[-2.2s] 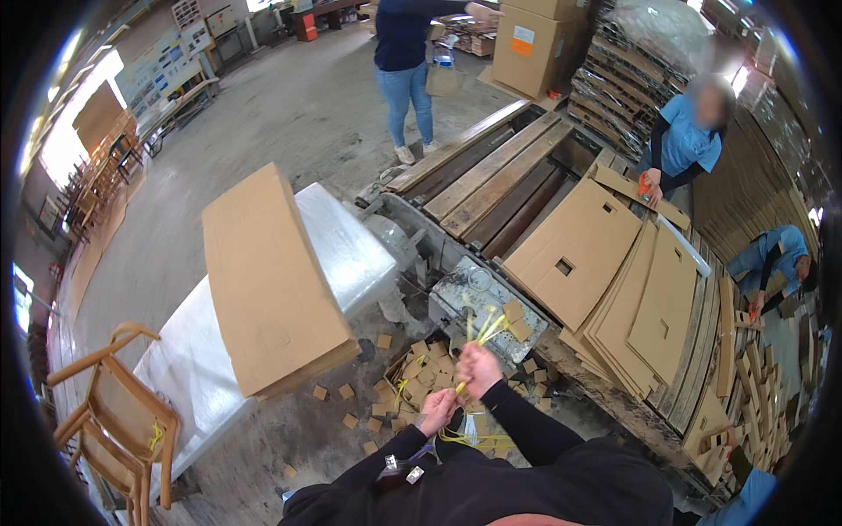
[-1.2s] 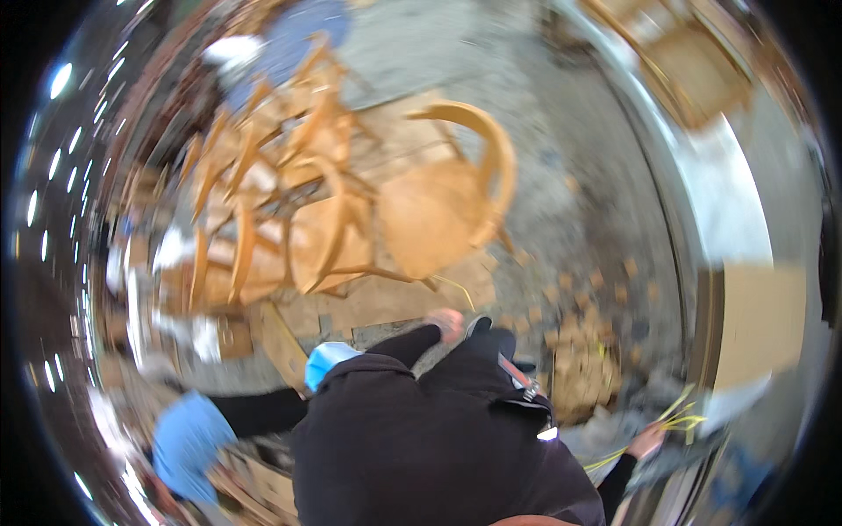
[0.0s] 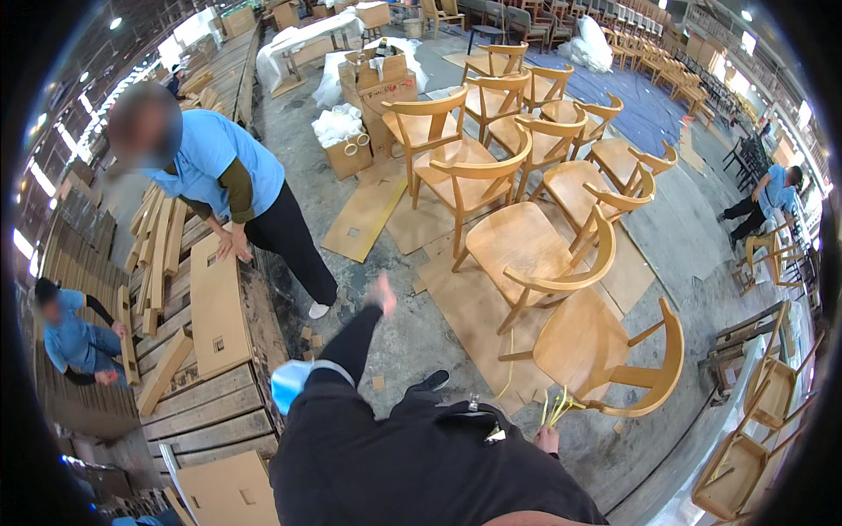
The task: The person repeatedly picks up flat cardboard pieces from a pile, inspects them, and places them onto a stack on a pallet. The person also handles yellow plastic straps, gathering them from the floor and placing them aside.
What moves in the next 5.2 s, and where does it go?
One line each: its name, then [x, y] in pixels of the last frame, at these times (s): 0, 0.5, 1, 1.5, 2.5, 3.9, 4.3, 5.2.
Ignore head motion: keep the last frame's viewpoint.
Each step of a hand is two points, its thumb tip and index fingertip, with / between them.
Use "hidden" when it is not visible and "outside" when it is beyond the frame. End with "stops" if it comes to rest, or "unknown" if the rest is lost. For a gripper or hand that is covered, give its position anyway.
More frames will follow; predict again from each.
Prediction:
bundle of yellow plastic straps: [553, 418] [498, 461] [459, 476] [447, 498] [523, 465] [621, 456] [625, 514] outside
yellow plastic strap: [509, 368] [509, 368] [509, 368] [507, 365] [550, 399] hidden hidden hidden
left hand: [391, 290]/[384, 271] [478, 274]/[474, 271] [507, 413]/[505, 410] [494, 402]/[494, 400] [530, 467]/[532, 465] [614, 441]/[603, 445] [650, 478]/[644, 476] outside
right hand: [546, 422]/[539, 431] [496, 460]/[488, 461] [467, 476]/[458, 473] [450, 494]/[441, 490] [523, 462]/[526, 450] [667, 475]/[660, 474] outside outside

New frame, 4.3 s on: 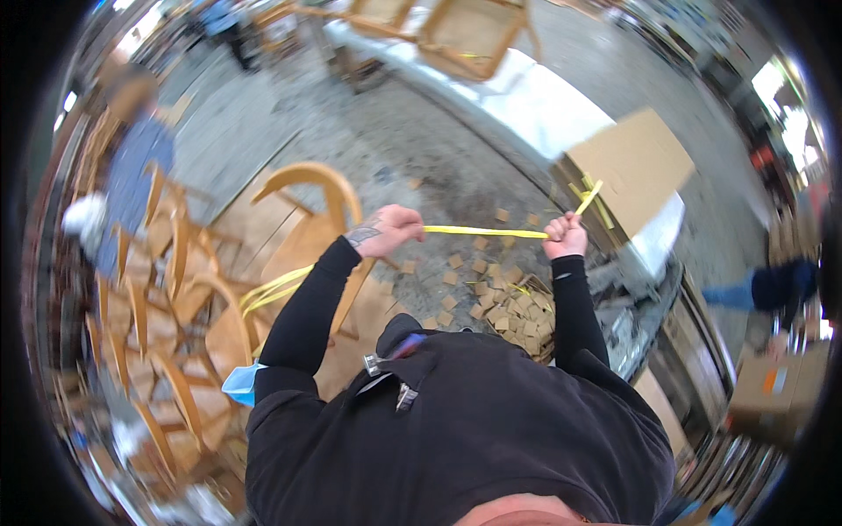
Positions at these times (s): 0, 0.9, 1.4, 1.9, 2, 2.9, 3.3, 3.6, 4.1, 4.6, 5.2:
bundle of yellow plastic straps: [484, 231] [607, 181] [557, 264] [497, 376] [489, 369] [498, 349] [501, 350] [500, 352] [490, 352] [508, 304] [523, 318]
yellow plastic strap: [518, 216] [518, 216] [518, 216] [518, 216] [518, 216] [482, 222] [508, 239] [519, 243] [510, 243] hidden hidden
left hand: [421, 232]/[421, 238] [603, 174]/[595, 173] [516, 211]/[513, 205] [467, 247]/[459, 245] [471, 254]/[464, 253] [492, 253]/[489, 252] [543, 258]/[533, 252] [543, 261]/[537, 258] [519, 279]/[516, 282] [497, 299]/[496, 302] [498, 301]/[493, 303]
right hand: [578, 214]/[569, 217] [611, 188]/[603, 194] [589, 312]/[579, 317] [522, 384]/[517, 388] [507, 372]/[502, 375] [504, 352]/[503, 356] [506, 349]/[501, 357] [506, 351]/[500, 359] [498, 359]/[493, 362] [518, 307]/[511, 300] [547, 327]/[546, 319]

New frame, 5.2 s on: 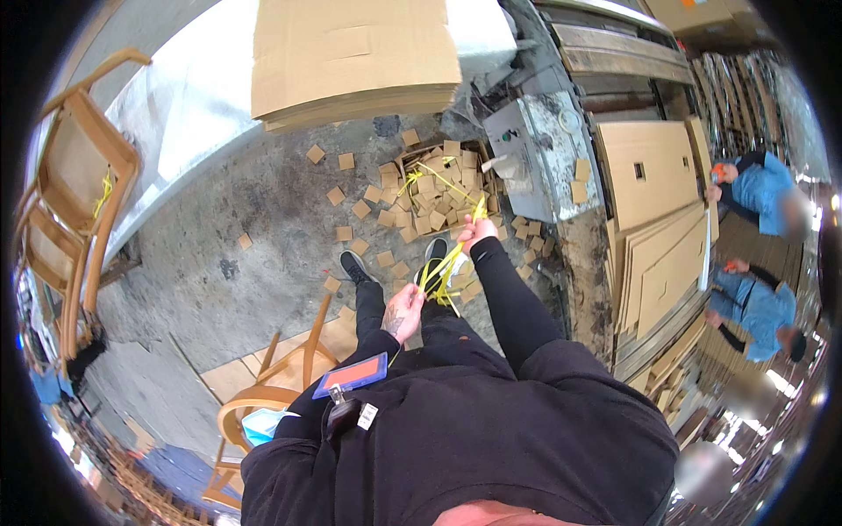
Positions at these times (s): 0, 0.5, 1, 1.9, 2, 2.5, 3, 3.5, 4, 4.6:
bundle of yellow plastic straps: [454, 256] [496, 239] [484, 247] [609, 163] [586, 168] [609, 228] [650, 230] [646, 240] [631, 220] [562, 269]
left hand: [421, 294]/[420, 297] [439, 228]/[442, 232] [491, 248]/[482, 227] [553, 187]/[555, 172] [556, 218]/[560, 194] [551, 218]/[517, 243] [605, 214]/[583, 226] [591, 244]/[565, 252] [524, 171]/[529, 188] [560, 135]/[572, 143]
right hand: [478, 218]/[469, 216] [487, 234]/[486, 238] [481, 214]/[473, 231] [662, 180]/[646, 195] [657, 170]/[640, 183] [714, 217]/[699, 226] [711, 244]/[701, 251] [713, 230]/[710, 235] [735, 273]/[716, 270] [635, 245]/[620, 258]

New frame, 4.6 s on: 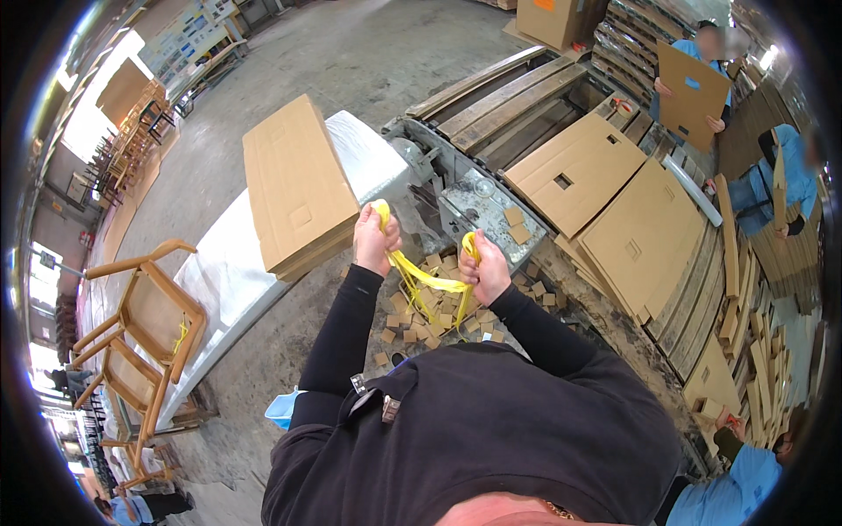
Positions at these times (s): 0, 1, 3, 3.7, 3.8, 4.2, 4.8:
bundle of yellow plastic straps: [428, 277] [441, 262] [413, 285] [448, 288] [453, 293] [449, 302] [449, 302]
left hand: [376, 209]/[384, 208] [427, 262]/[420, 241] [375, 269]/[386, 276] [359, 310]/[356, 315] [345, 311]/[344, 314] [276, 268]/[271, 272] [272, 233]/[271, 242]
right hand: [476, 232]/[469, 247] [439, 231]/[429, 241] [439, 272]/[456, 276] [456, 293]/[463, 277] [459, 294]/[469, 275] [395, 241]/[400, 234] [342, 211]/[361, 204]

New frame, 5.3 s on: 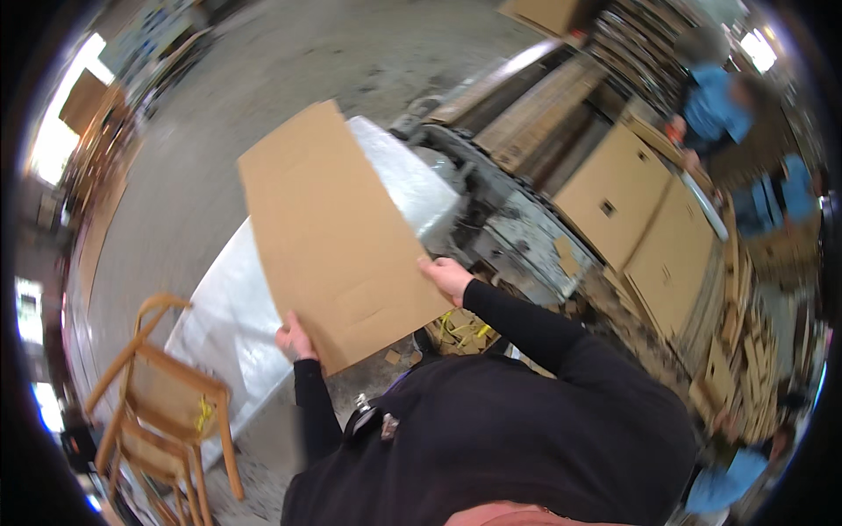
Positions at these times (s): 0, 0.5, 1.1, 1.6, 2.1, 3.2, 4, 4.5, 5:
flat cardboard sheets: [335, 237] [483, 189] [481, 259] [450, 290] [451, 287] [444, 297] [514, 282] [519, 274] [520, 261]
left hand: [290, 310]/[297, 324] [359, 236]/[334, 228] [385, 305]/[375, 288] [367, 326]/[359, 316] [370, 326]/[355, 313] [380, 343]/[365, 326] [456, 310]/[452, 301] [473, 300]/[462, 288] [463, 290]/[454, 278]
right hand: [414, 266]/[416, 273] [505, 300]/[495, 281] [458, 349]/[442, 354] [523, 274]/[528, 271] [509, 265]/[514, 262] [502, 257]/[511, 269] [560, 250]/[572, 236] [478, 326]/[483, 292] [487, 306]/[495, 273]

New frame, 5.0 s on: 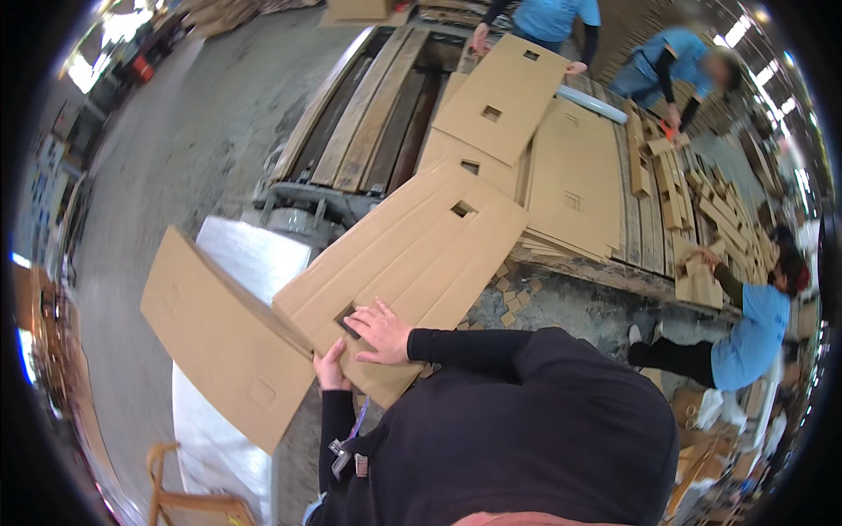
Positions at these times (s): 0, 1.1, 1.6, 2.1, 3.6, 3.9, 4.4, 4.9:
flat cardboard sheets: [401, 274] [431, 128] [431, 128] [431, 128] [435, 121] [468, 132] [461, 153] [461, 153]
flat cardboard sheets: [224, 335] [224, 335] [223, 341] [225, 344] [232, 318] [233, 325] [224, 334] [223, 342]
left hand: [340, 343]/[331, 333] [341, 293]/[338, 289] [245, 413]/[253, 421] [252, 416]/[254, 423] [274, 384]/[261, 394] [277, 388]/[261, 398] [283, 396]/[261, 420] [254, 410]/[257, 419]
right hand: [357, 354]/[353, 318] [450, 338]/[446, 327] [287, 349]/[292, 318] [281, 347]/[297, 325] [449, 174]/[458, 176] [502, 187]/[508, 183] [422, 228]/[428, 214] [290, 347]/[297, 329]

